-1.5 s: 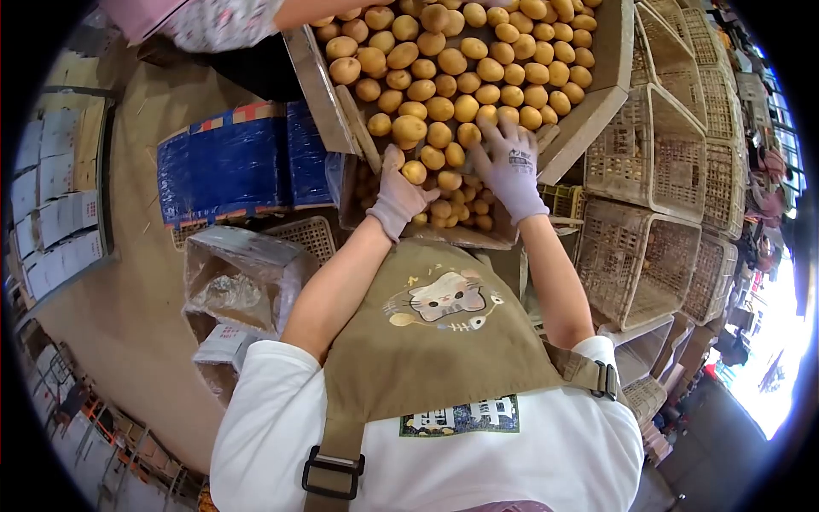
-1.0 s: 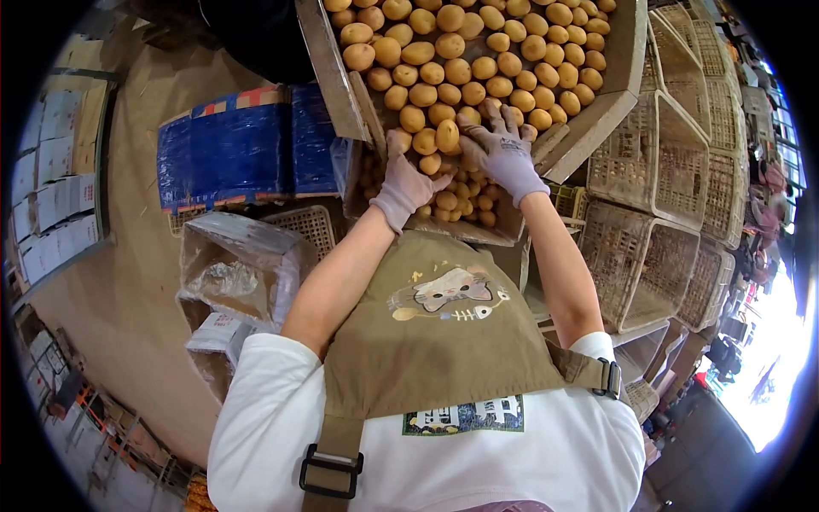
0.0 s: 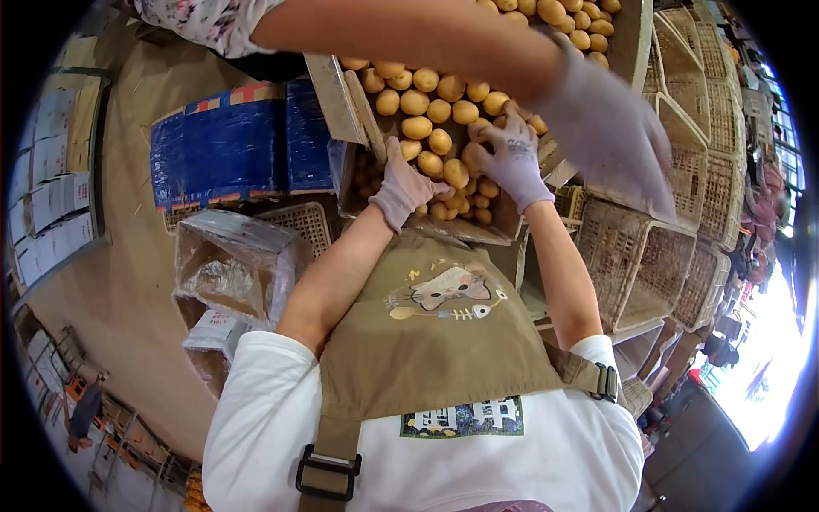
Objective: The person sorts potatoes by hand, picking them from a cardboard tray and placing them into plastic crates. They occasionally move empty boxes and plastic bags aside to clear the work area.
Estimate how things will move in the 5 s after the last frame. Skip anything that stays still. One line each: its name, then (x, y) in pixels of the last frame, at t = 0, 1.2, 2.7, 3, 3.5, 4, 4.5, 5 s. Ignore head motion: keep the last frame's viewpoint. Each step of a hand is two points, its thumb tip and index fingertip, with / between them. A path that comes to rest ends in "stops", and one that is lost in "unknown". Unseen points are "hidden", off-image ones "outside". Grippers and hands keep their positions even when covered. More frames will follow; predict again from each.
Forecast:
round yellow potato: hidden hidden (483, 117) (520, 156) (606, 265) (759, 151) hidden hidden
right hand: (467, 142)/(470, 113) (452, 79)/(447, 66) (493, 135)/(488, 92) (519, 177)/(529, 130) (615, 269)/(621, 249) (728, 185)/(757, 188) (476, 169)/(476, 146) (460, 173)/(454, 136)

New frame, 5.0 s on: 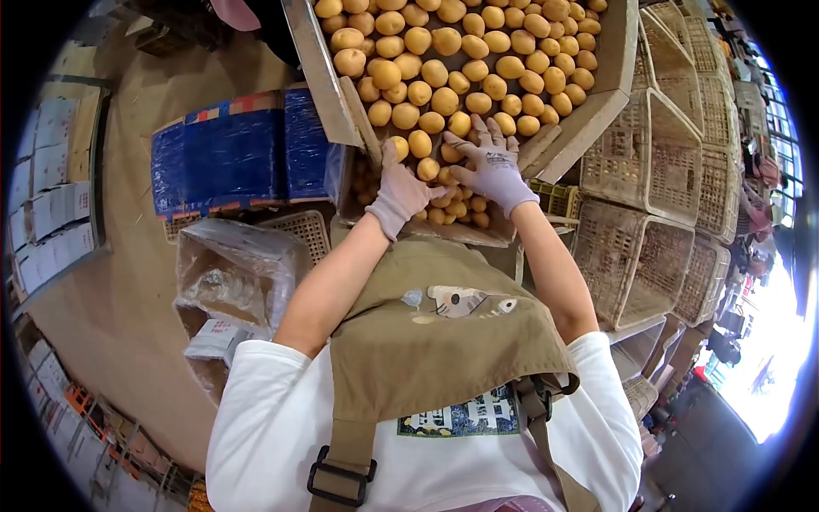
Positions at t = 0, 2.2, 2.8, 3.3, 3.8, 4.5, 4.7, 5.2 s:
oval yellow potato: hidden hidden hidden hidden hidden (529, 110) (520, 113) (499, 114)
left hand: (390, 139)/(427, 138) (466, 170)/(498, 173) (571, 328)/(592, 363) (577, 322)/(605, 350) (579, 324)/(617, 347) (556, 355)/(607, 361) (540, 292)/(576, 249) (425, 132)/(431, 119)
right hand: (455, 174)/(448, 138) (428, 71)/(438, 48) (495, 96)/(473, 80) (539, 130)/(533, 98) (456, 84)/(442, 62) (537, 117)/(532, 93) (536, 123)/(525, 94) (512, 127)/(502, 94)

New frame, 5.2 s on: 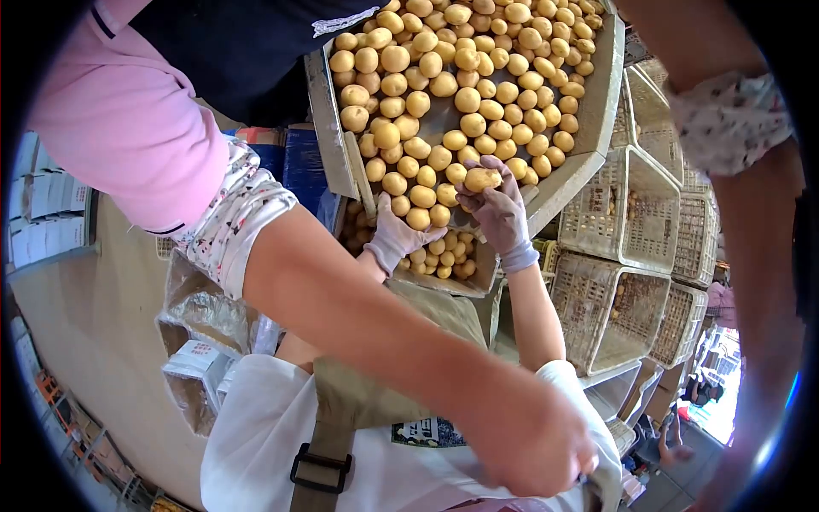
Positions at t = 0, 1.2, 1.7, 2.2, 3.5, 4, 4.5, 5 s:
cardboard box with clear plastic liner: (207, 305) (207, 305) (207, 305) (207, 305) (207, 305) (207, 305) (237, 345) (246, 322)
left hand: (415, 191)/(421, 177) (441, 219)/(429, 193) (381, 184)/(412, 186) (378, 189)/(415, 188) (386, 183)/(414, 208) (383, 213)/(394, 216) (284, 352)/(285, 344) (282, 328)/(256, 322)
right hand: (491, 191)/(485, 161) (477, 228)/(483, 198) (464, 197)/(468, 169) (462, 189)/(469, 161) (455, 201)/(460, 164) (407, 207)/(417, 167) (402, 208)/(413, 169) (406, 210)/(420, 173)

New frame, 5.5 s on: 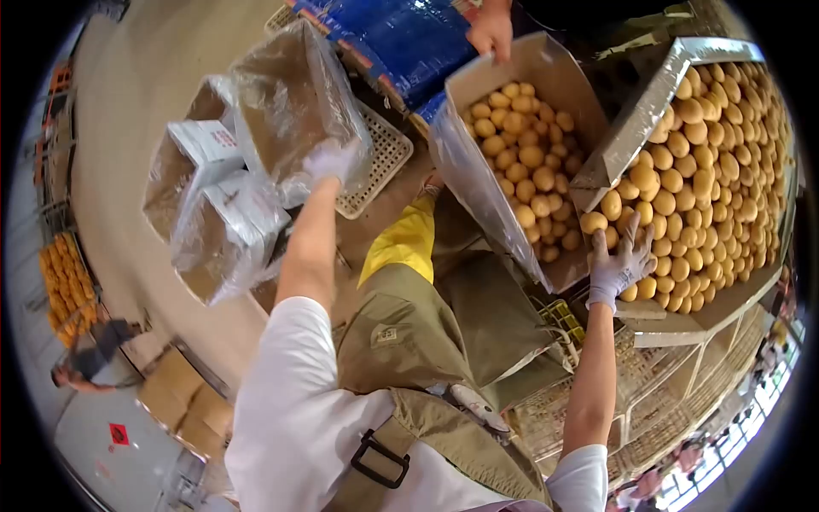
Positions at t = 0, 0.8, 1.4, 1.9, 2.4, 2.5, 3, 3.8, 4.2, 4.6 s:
cardboard box with clear plastic liner: (294, 113) (360, 214) (566, 264) (599, 252) (609, 325) stops
left hand: (359, 140)/(335, 141) (320, 291)/(315, 275) (427, 213)/(425, 208) (486, 204)/(492, 218) (577, 245)/(567, 239) (584, 268)/(593, 248) (577, 339)/(594, 322) outside (640, 500)/outside (617, 249)/(618, 257)
right hand: (597, 229)/(636, 211) (600, 232)/(637, 218) (603, 237)/(641, 221) (606, 235)/(643, 219) (614, 248)/(646, 231) (619, 278)/(648, 261) (607, 283)/(634, 257) (612, 274)/(632, 255) stops

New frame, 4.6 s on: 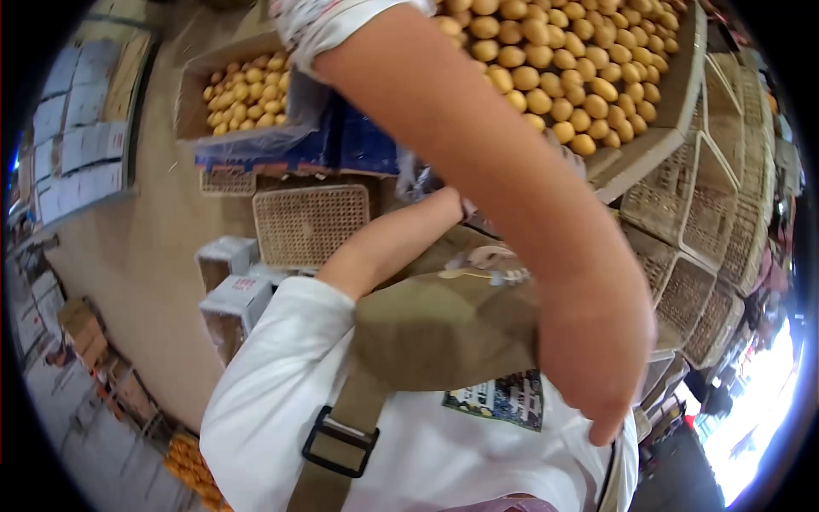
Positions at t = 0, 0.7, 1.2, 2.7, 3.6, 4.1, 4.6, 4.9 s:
yellow potato: hidden hidden hidden hidden (561, 74) (605, 183) hidden hidden
left hand: (511, 149)/(525, 150) (482, 144)/(503, 150) (464, 140)/(492, 148) (476, 140)/(490, 145) (468, 129)/(504, 139) (470, 131)/(508, 132) (473, 130)/(509, 135) (491, 146)/(499, 148)
right hand: (524, 166)/(529, 134) (520, 203)/(523, 175) (527, 212)/(528, 188) (527, 196)/(527, 176) (550, 85)/(559, 66) (591, 184)/(616, 165) (561, 216)/(572, 196) (544, 163)/(553, 142)

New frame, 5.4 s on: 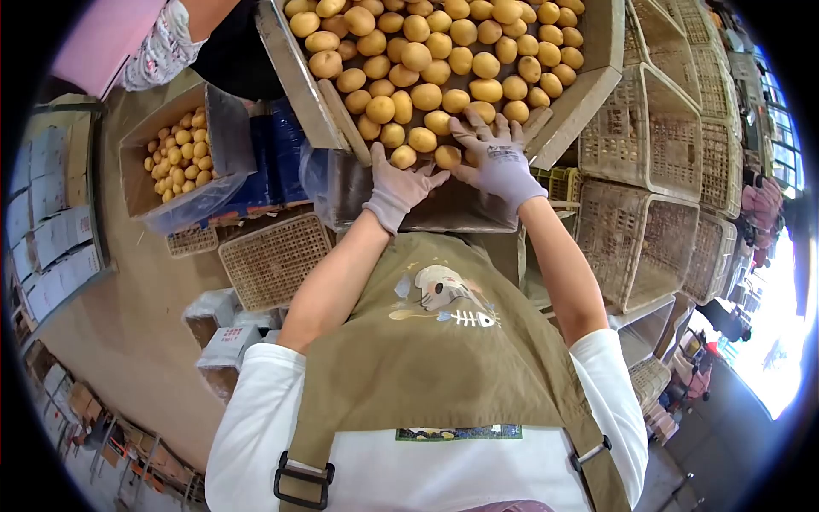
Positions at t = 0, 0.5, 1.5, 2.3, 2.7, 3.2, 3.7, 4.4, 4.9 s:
right hand: (454, 166)/(453, 122) (467, 110)/(477, 74) (459, 153)/(460, 118) (498, 60)/(496, 44) (559, 227)/(563, 210) (421, 88)/(430, 70) (490, 165)/(496, 152) (548, 207)/(555, 184) (492, 155)/(492, 126)

